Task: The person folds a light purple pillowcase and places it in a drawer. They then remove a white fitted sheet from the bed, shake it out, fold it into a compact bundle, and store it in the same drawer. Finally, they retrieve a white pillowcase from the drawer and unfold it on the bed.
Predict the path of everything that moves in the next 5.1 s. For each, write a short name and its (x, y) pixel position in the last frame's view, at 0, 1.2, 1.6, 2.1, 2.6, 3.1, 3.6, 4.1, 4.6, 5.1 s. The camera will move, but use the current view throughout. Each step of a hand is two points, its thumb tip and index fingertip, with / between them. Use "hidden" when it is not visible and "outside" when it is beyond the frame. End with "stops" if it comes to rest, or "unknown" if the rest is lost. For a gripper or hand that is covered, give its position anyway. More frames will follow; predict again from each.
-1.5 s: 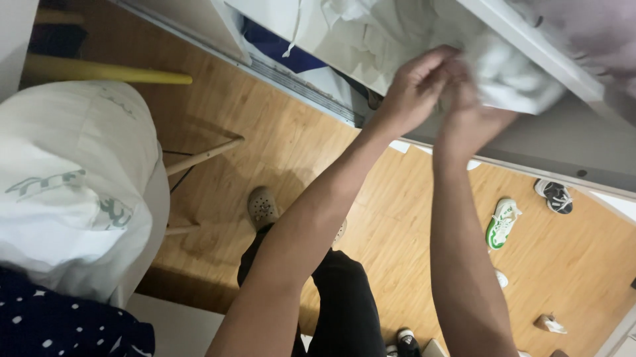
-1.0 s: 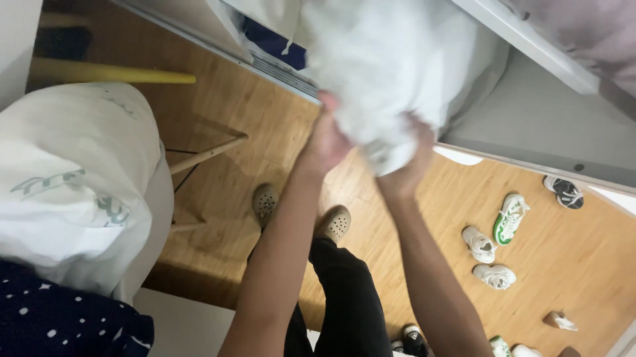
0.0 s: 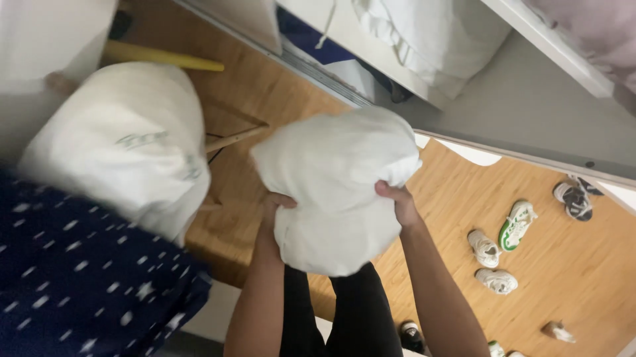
white fitted sheet: (336, 188) outside outside outside outside outside outside outside outside outside
left hand: (311, 207)/(314, 192) outside outside outside outside outside outside outside outside outside
right hand: (375, 191)/(377, 166) outside outside outside outside outside outside outside outside outside

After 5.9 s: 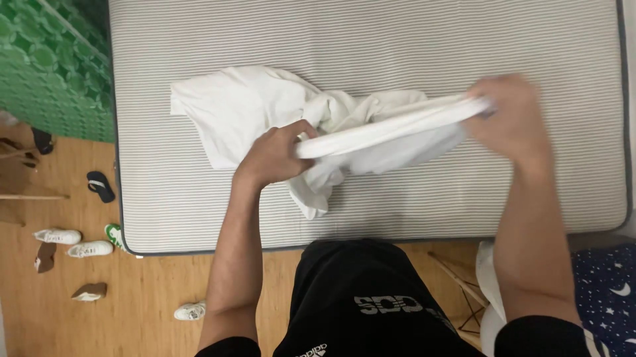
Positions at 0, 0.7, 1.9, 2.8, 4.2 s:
white fitted sheet: (323, 134) (299, 130) (295, 149) (313, 149) (328, 137)
left hand: (307, 167)/(313, 146) (298, 142)/(304, 137) (325, 116)/(347, 131) (345, 155)/(334, 149) (354, 162)/(367, 157)
right hand: (471, 111)/(469, 106) (421, 128)/(415, 99) (342, 168)/(334, 112) (381, 129)/(374, 124) (406, 114)/(400, 102)

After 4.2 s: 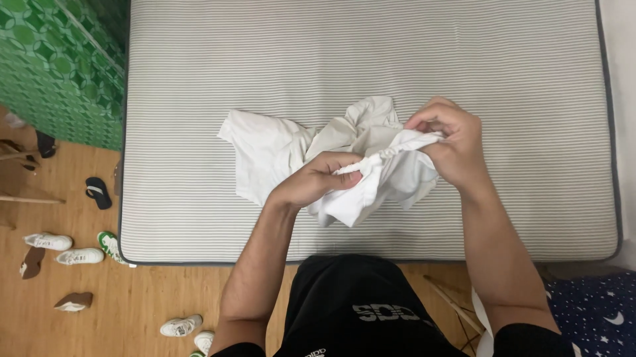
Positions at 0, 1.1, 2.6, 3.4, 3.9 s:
white fitted sheet: (338, 154) (333, 153) (395, 146) (299, 154) (307, 160)
left hand: (362, 178)/(374, 174) (347, 153)/(336, 106) (198, 162)/(203, 152) (189, 95)/(193, 78) (328, 102)/(336, 93)
right hand: (412, 136)/(408, 125) (388, 152)/(390, 149) unknown

